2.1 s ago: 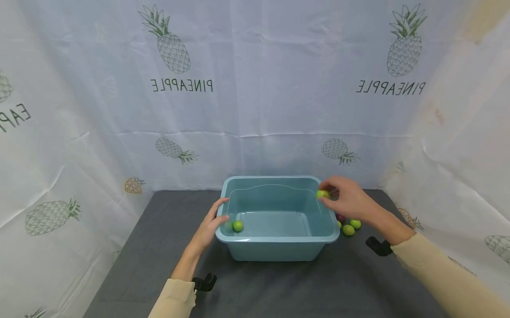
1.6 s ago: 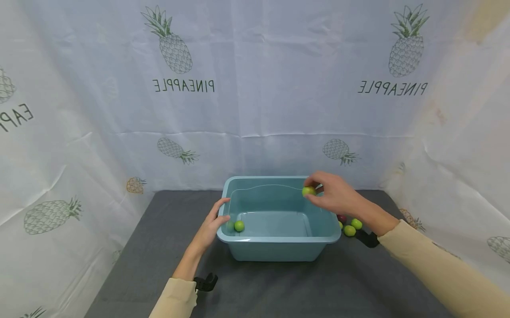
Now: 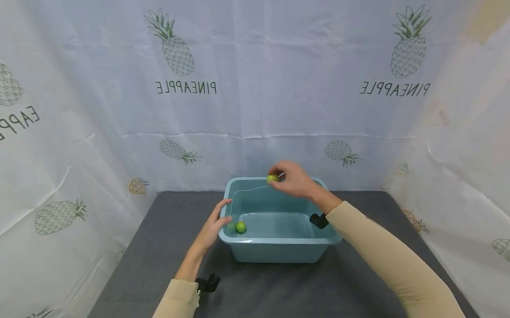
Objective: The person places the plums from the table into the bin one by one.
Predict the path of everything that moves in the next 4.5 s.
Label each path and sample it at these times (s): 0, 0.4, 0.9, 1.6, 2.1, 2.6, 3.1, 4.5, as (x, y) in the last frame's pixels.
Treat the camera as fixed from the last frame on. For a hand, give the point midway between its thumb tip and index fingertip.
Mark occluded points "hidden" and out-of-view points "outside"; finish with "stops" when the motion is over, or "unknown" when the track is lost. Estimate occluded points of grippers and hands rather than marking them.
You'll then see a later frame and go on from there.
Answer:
green plum: (273, 179) (265, 182) (257, 190) (252, 200) (250, 203) (255, 221) stops
right hand: (268, 181) (262, 183) (253, 192) (248, 203) (247, 205) (252, 193) (264, 185) (336, 191)

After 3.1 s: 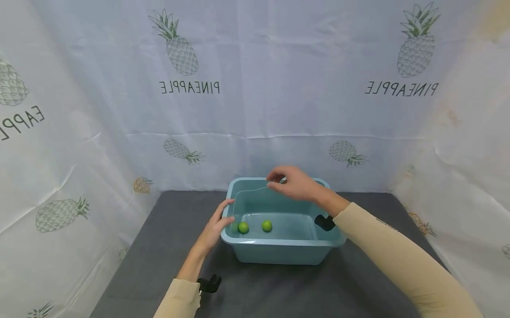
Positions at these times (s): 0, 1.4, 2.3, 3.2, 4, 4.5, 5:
right hand: (268, 186) (341, 193) (362, 212) (360, 230) (356, 237) stops

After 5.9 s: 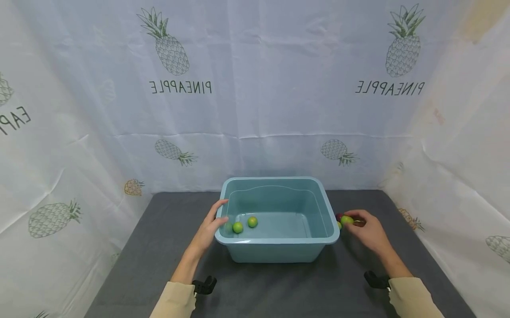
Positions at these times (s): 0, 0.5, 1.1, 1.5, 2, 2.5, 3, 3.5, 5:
green plum: (347, 221) (345, 215) (343, 209) (341, 205) (334, 201) (327, 195) (316, 188) (304, 183) (271, 178)
right hand: (348, 221) (346, 214) (344, 208) (341, 204) (335, 200) (327, 194) (315, 188) (303, 183) (268, 179)

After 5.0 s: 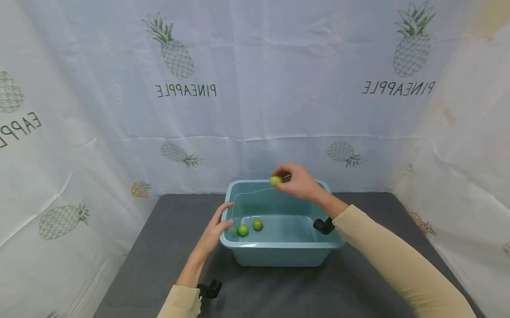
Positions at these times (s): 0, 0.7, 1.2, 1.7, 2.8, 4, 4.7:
green plum: (276, 181) (262, 186) (258, 190) (254, 196) (252, 205) (245, 218) (245, 218)
right hand: (273, 181) (260, 186) (255, 191) (251, 197) (249, 207) (263, 183) (281, 179)

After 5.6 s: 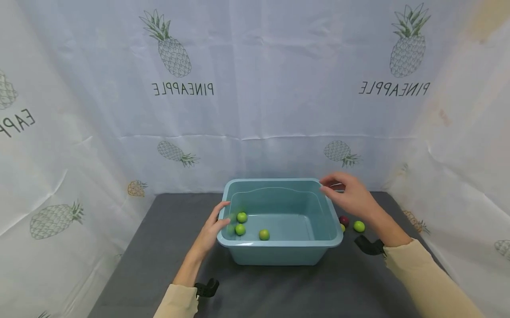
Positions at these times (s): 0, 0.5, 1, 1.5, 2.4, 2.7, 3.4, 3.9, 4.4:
right hand: (323, 187) (346, 192) (347, 207) (345, 217) (343, 230) (341, 230) (340, 232) (340, 230) (343, 226)

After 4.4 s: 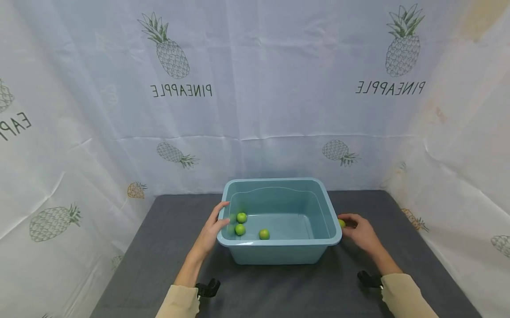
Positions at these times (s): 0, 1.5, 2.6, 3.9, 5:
green plum: (341, 223) (343, 207) (330, 194) (305, 183) (278, 176)
right hand: (341, 225) (344, 206) (330, 194) (303, 184) (274, 177)

